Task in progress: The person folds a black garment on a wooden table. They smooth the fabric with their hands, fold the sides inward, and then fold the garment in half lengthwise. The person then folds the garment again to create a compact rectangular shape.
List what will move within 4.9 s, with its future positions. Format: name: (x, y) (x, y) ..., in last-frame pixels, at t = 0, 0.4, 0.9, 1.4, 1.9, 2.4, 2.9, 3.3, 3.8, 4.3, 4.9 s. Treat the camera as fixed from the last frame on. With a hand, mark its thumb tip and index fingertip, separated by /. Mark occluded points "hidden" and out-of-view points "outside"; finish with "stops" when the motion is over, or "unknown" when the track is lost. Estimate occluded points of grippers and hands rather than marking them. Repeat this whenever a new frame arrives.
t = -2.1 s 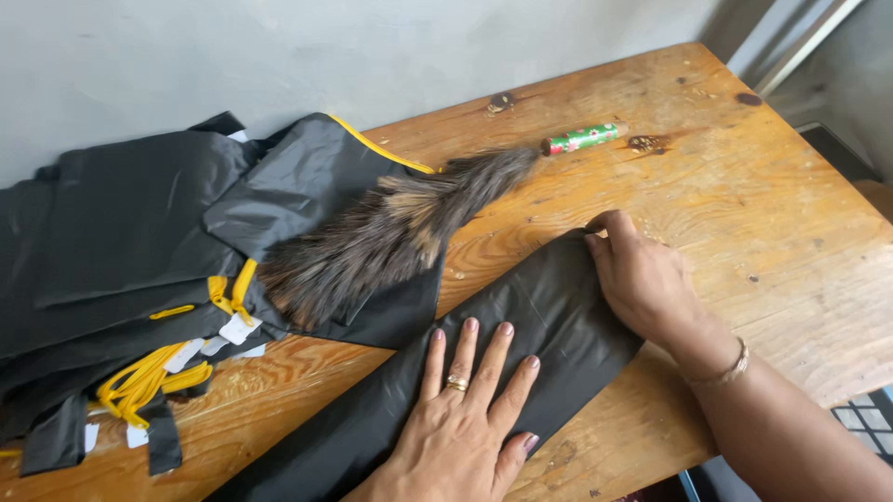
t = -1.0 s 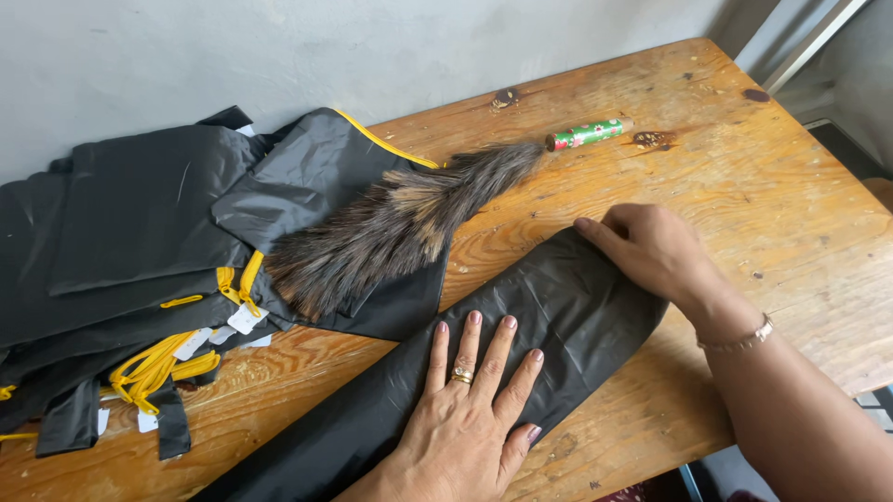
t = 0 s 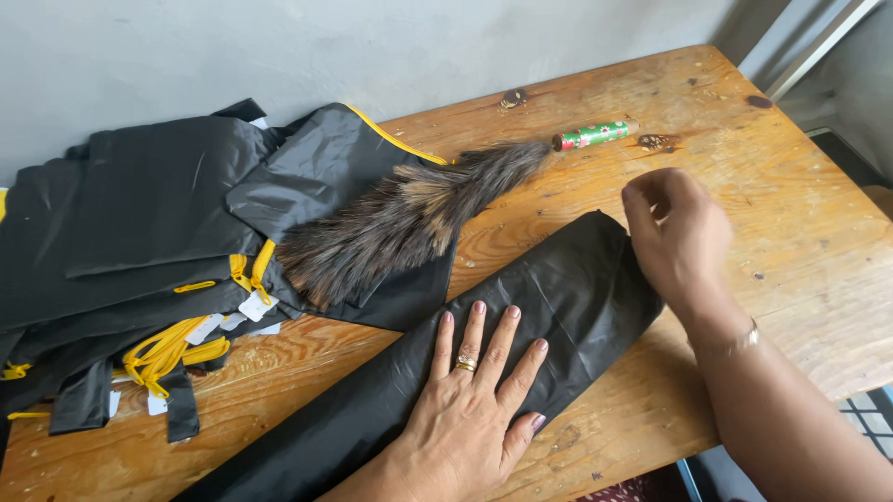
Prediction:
long folded black garment: (405, 376) (401, 375) (399, 377) (401, 373) (402, 371) (378, 394) (340, 435) (337, 432) (345, 433) (344, 425) (347, 420)
left hand: (541, 421)/(546, 343) (541, 418)/(542, 338) (537, 417)/(536, 345) (544, 408)/(544, 334) (546, 406)/(545, 334) (525, 383)/(505, 309) (515, 426)/(427, 336) (490, 430)/(430, 334) (510, 426)/(440, 335) stops
right hand: (631, 194)/(633, 196) (526, 329)/(516, 251) (520, 340)/(528, 246) (548, 298)/(554, 228) (538, 303)/(532, 236) (556, 271)/(574, 208) (554, 278)/(587, 206) (443, 423)/(424, 331) (476, 419)/(465, 310) (513, 296)/(517, 226) (472, 317)/(461, 246)

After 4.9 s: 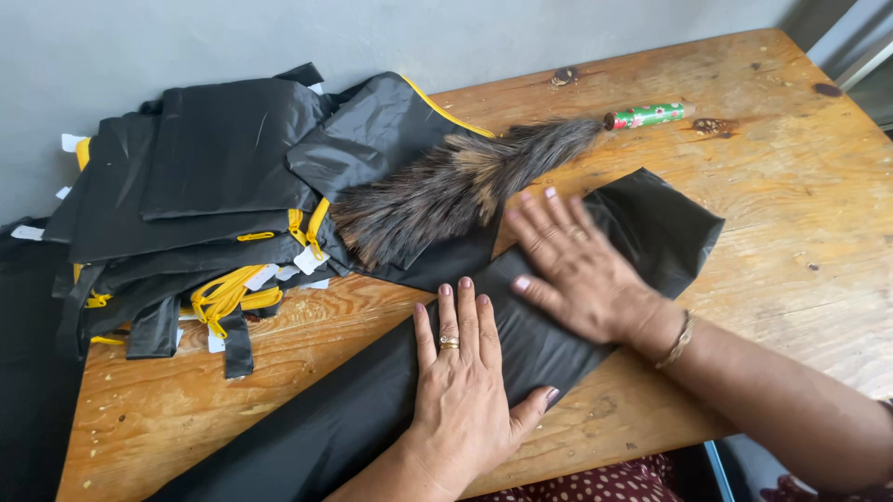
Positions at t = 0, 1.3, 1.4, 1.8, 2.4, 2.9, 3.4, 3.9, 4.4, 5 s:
long folded black garment: (391, 370) (508, 333) (525, 326) (490, 315) (531, 299) (519, 304) (493, 306) (478, 314) (461, 328) (453, 333)
left hand: (553, 390)/(483, 298) (506, 427)/(462, 313) (540, 405)/(497, 295) (653, 283)/(598, 211) (638, 290)/(632, 227) (593, 282)/(600, 232) (675, 333)/(642, 238) (599, 292)/(557, 219) (602, 294)/(569, 236) (597, 322)/(558, 245)
right hand: (515, 283)/(509, 214) (641, 243)/(673, 244) (631, 263)/(664, 263) (629, 262)/(645, 267) (708, 212)/(664, 228) (663, 260)/(680, 259) (619, 288)/(611, 231) (593, 335)/(593, 238) (609, 281)/(614, 226) (568, 299)/(571, 223)

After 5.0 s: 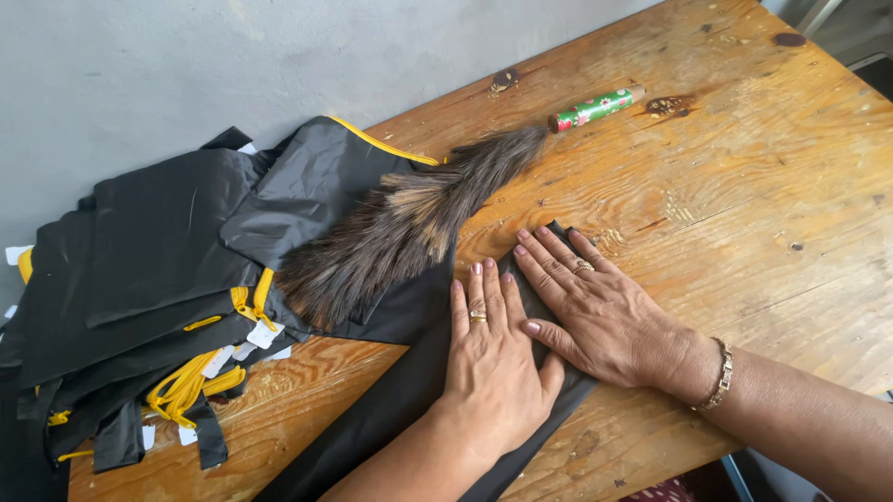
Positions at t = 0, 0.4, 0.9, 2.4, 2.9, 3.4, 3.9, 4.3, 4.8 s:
long folded black garment: (412, 390) (459, 389) outside (466, 389) (483, 371) (511, 369) (524, 407) (524, 405) (499, 372)
left hand: (563, 349)/(509, 274) (502, 438)/(426, 360) (528, 431)/(429, 360) (478, 448)/(407, 390) (511, 481)/(441, 391) (493, 447)/(492, 420) (479, 423)/(487, 415) (478, 424)/(482, 389) (490, 426)/(487, 382)
right hand: (526, 332)/(515, 252) (528, 328)/(515, 253) (526, 329)/(514, 255) (512, 427)/(494, 336) (563, 447)/(519, 366) (532, 361)/(517, 276) (512, 380)/(502, 311) (509, 379)/(516, 310) (498, 358)/(498, 281)

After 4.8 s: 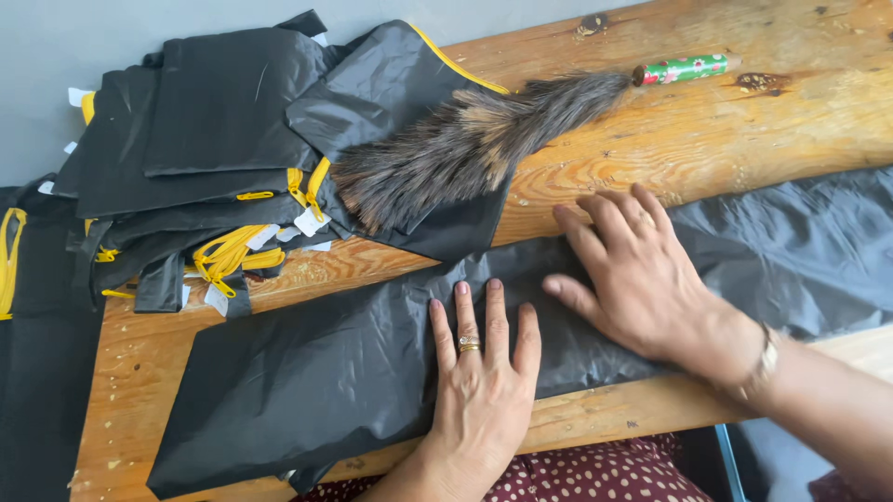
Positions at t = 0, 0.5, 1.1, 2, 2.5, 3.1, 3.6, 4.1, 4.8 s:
long folded black garment: (541, 300) (556, 303) (562, 299) (493, 323) (513, 318) (516, 312) (516, 321) (514, 361) (596, 270)
feather duster with green handle: (495, 132) (495, 132) (495, 132) (495, 132) (495, 132) (505, 134) (483, 176) (570, 284) (553, 302)
left hand: (522, 347)/(527, 307) (511, 356)/(511, 298) (505, 358)/(505, 301) (481, 375)/(453, 301) (475, 375)/(453, 300) (475, 372)/(451, 298) (548, 396)/(447, 302) (534, 412)/(446, 312) (513, 389)/(460, 353)
right hand: (544, 286)/(559, 212) (607, 310)/(623, 222) (625, 305)/(646, 215) (512, 372)/(499, 282) (567, 221)/(510, 168) (569, 166)/(550, 100) (558, 167)/(521, 147) (689, 339)/(626, 282) (677, 347)/(617, 301)

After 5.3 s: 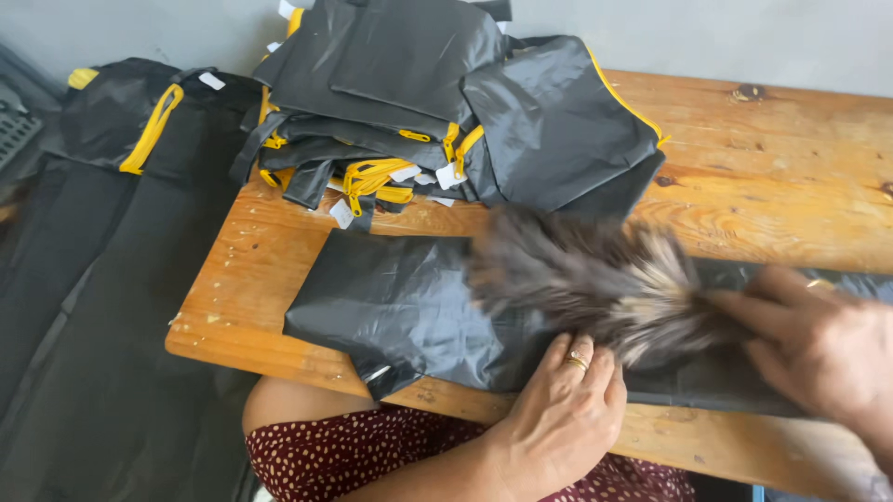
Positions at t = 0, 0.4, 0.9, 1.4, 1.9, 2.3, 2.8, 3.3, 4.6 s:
long folded black garment: (509, 335) (548, 281) (487, 357) (505, 347) (693, 377) (705, 358) (738, 281) (663, 340) (673, 329)
feather duster with green handle: (649, 296) (562, 350) (566, 303) (567, 266) (732, 301) (651, 282) (643, 280) (643, 235) (684, 208)
left hand: (611, 392)/(610, 368) (622, 421)/(630, 375) (627, 449)/(617, 363) (604, 397)/(603, 360) (651, 412)/(634, 344) (659, 390)/(661, 360) (630, 376)/(636, 381) (710, 413)/(706, 405) (544, 253)/(539, 254)
right hand: (753, 334)/(713, 289) (670, 368)/(605, 321) (675, 327)/(631, 298) (646, 312)/(660, 314) (746, 366)/(752, 332) (708, 343)/(704, 330) (667, 386)/(666, 319) (675, 331)/(660, 304) (697, 309)/(685, 304)

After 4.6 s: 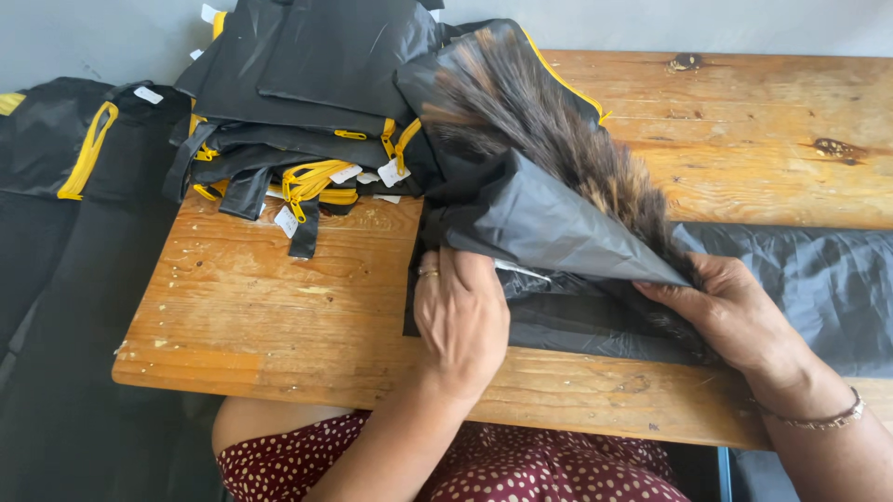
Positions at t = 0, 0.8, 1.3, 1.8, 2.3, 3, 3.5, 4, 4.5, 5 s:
long folded black garment: (614, 310) (619, 309) (633, 303) (633, 310) (693, 243) (724, 262) (667, 329) (642, 262) (642, 255) (628, 303)
feather duster with green handle: (614, 188) (598, 201) (644, 171) (578, 224) (580, 226) (568, 230) (645, 229) (571, 315) (551, 313) (580, 212)
left hand: (478, 247)/(474, 249) (556, 360)/(568, 294) (576, 337)/(561, 298) (583, 335)/(554, 286) (539, 290)/(517, 268) (594, 395)/(596, 390) (597, 357)/(557, 277) (579, 383)/(549, 388) (575, 380)/(550, 329) (565, 355)/(554, 310)
right hand: (641, 286)/(631, 282) (633, 290)/(634, 297) (663, 266)/(649, 257) (619, 325)/(611, 285) (615, 313)/(585, 268) (616, 286)/(592, 293) (727, 282)/(701, 251) (660, 329)/(619, 295) (629, 314)/(593, 295) (646, 256)/(628, 224)

